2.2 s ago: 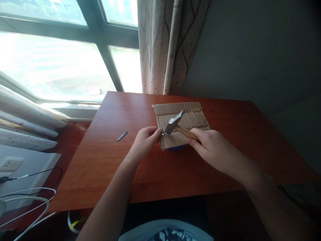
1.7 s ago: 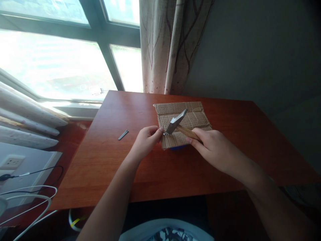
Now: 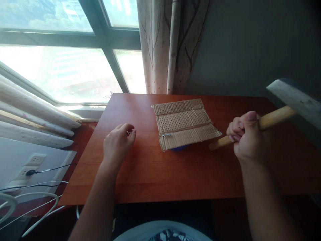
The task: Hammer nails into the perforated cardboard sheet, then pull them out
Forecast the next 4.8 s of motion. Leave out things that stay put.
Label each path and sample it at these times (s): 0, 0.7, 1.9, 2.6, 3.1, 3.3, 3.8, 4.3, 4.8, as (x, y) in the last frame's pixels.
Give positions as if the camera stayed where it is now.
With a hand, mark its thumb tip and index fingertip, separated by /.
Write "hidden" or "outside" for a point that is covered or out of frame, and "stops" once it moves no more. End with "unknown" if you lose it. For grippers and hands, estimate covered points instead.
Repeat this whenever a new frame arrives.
wooden-handled hammer: (273, 118) (276, 121) (280, 125) (280, 125) (229, 127) (208, 135) (195, 127) (201, 124) (195, 127)
steel nail: (126, 135) (130, 134) (173, 128) (173, 129) (173, 130) stops
left hand: (136, 131)/(134, 131) (129, 134)/(127, 139) (170, 130)/(171, 129) (171, 131)/(172, 131) stops
right hand: (247, 113)/(247, 133) (248, 113)/(249, 134) (250, 116)/(250, 136) (254, 115)/(249, 135) (215, 130)/(221, 138) (201, 141)/(206, 145) (197, 134)/(206, 144) (197, 131)/(211, 141) (195, 134)/(207, 143)

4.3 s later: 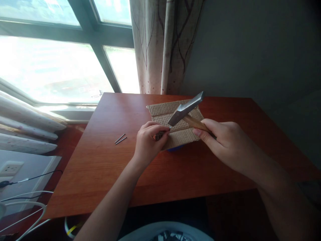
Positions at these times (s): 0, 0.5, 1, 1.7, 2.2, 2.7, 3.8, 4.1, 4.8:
wooden-handled hammer: (197, 125) (191, 128) (191, 128) (191, 127) (190, 130) (188, 130) (190, 129) (246, 110) (269, 122)
left hand: (167, 133)/(169, 131) (167, 134)/(169, 133) (168, 134)/(169, 131) (170, 133)/(170, 135) (167, 136)/(169, 128) (167, 139)/(167, 126) (166, 139)/(168, 131) (165, 136)/(165, 127) (128, 121)/(128, 116)
right hand: (193, 131)/(207, 141) (191, 134)/(203, 143) (191, 135)/(202, 143) (192, 135)/(203, 143) (191, 137)/(200, 144) (191, 136)/(198, 145) (190, 135)/(197, 143) (222, 110)/(226, 119) (246, 114)/(246, 133)

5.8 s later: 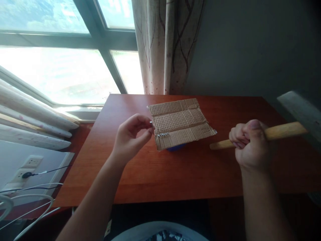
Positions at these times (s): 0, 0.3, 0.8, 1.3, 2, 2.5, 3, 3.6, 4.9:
wooden-handled hammer: (278, 132) (279, 133) (283, 133) (283, 133) (283, 134) (283, 135) (220, 131) (192, 125) (192, 127)
steel nail: (151, 125) (169, 129) (170, 129) (170, 129) (170, 128) (170, 128) (170, 129) stops
left hand: (154, 130)/(150, 126) (167, 128)/(168, 127) (167, 130)/(168, 129) (167, 130)/(168, 129) (168, 130)/(168, 129) (168, 130)/(169, 129) (168, 131)/(169, 130) stops
right hand: (251, 121)/(251, 143) (250, 122)/(250, 143) (255, 121)/(254, 143) (255, 121)/(253, 143) (254, 121)/(254, 144) (253, 123)/(253, 145) (210, 137)/(217, 141) (189, 130)/(203, 139) (192, 134)/(200, 142)

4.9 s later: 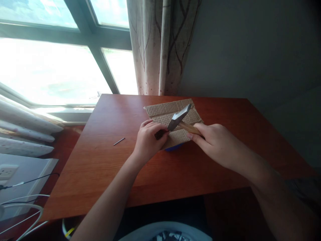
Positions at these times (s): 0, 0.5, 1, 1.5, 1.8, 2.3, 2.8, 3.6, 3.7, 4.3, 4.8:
wooden-handled hammer: (190, 128) (192, 127) (186, 128) (187, 128) (184, 131) (184, 133) (244, 109) (262, 118) (265, 119) (267, 123) (270, 124)
steel nail: (119, 141) (119, 141) (119, 141) (119, 141) (119, 141) (119, 141) (119, 141) (119, 141) (119, 141) (129, 138) (168, 126)
left hand: (166, 132)/(168, 133) (152, 123)/(150, 119) (156, 126)/(151, 137) (156, 126)/(150, 137) (156, 126)/(151, 137) (156, 126)/(151, 136) (156, 126)/(151, 136) (132, 125)/(132, 127) (125, 131)/(124, 131) (129, 140)/(128, 141) (166, 129)/(166, 126)
right hand: (190, 134)/(198, 142) (191, 132)/(198, 142) (187, 133)/(197, 141) (186, 134)/(194, 142) (185, 136)/(192, 143) (184, 137)/(192, 145) (231, 105)/(226, 121) (244, 114)/(242, 130) (248, 114)/(245, 131) (249, 117)/(245, 133) (252, 117)/(248, 134)

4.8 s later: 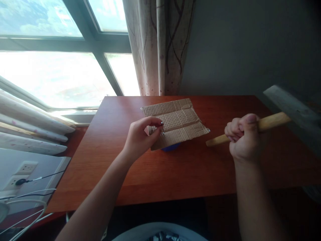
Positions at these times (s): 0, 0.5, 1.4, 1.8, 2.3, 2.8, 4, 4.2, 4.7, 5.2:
wooden-handled hammer: (270, 122) (271, 122) (271, 123) (232, 123) (190, 124) (184, 126) stops
steel nail: (162, 126) (164, 128) (165, 129) (165, 129) (163, 130) (163, 131) (162, 131) (162, 133) stops
left hand: (160, 129)/(160, 126) (162, 130)/(164, 128) (164, 131)/(165, 130) (163, 131)/(165, 130) (162, 132)/(163, 131) (163, 132)/(161, 127) (161, 130)/(162, 125) (151, 126)/(147, 120) (154, 132)/(153, 138) (154, 133)/(153, 139)
right hand: (248, 114)/(246, 133) (249, 114)/(246, 132) (249, 115)/(246, 133) (223, 121)/(230, 136) (186, 130)/(198, 140) (182, 131)/(194, 141) (182, 133)/(190, 143) (182, 132)/(190, 142) (181, 133)/(191, 144) (182, 134)/(194, 145)

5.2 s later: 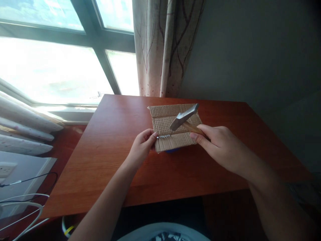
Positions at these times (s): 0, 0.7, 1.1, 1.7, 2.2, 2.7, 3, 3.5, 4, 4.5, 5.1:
wooden-handled hammer: (194, 129) (197, 122) (193, 130) (193, 133) (194, 129) (196, 128) (196, 128) (193, 132) stops
left hand: (161, 133)/(159, 139) (162, 135)/(157, 142) (162, 135)/(157, 143) (170, 137)/(170, 137) (171, 135)/(172, 136) (171, 135)/(172, 137) (170, 135)/(171, 138) (167, 139)/(168, 134) (168, 139)/(170, 139) stops
right hand: (191, 134)/(202, 145) (193, 129)/(207, 140) (190, 135)/(199, 146) (191, 138)/(199, 149) (192, 134)/(204, 146) (193, 134)/(204, 145) (192, 135)/(202, 146) (191, 137)/(200, 147) stops

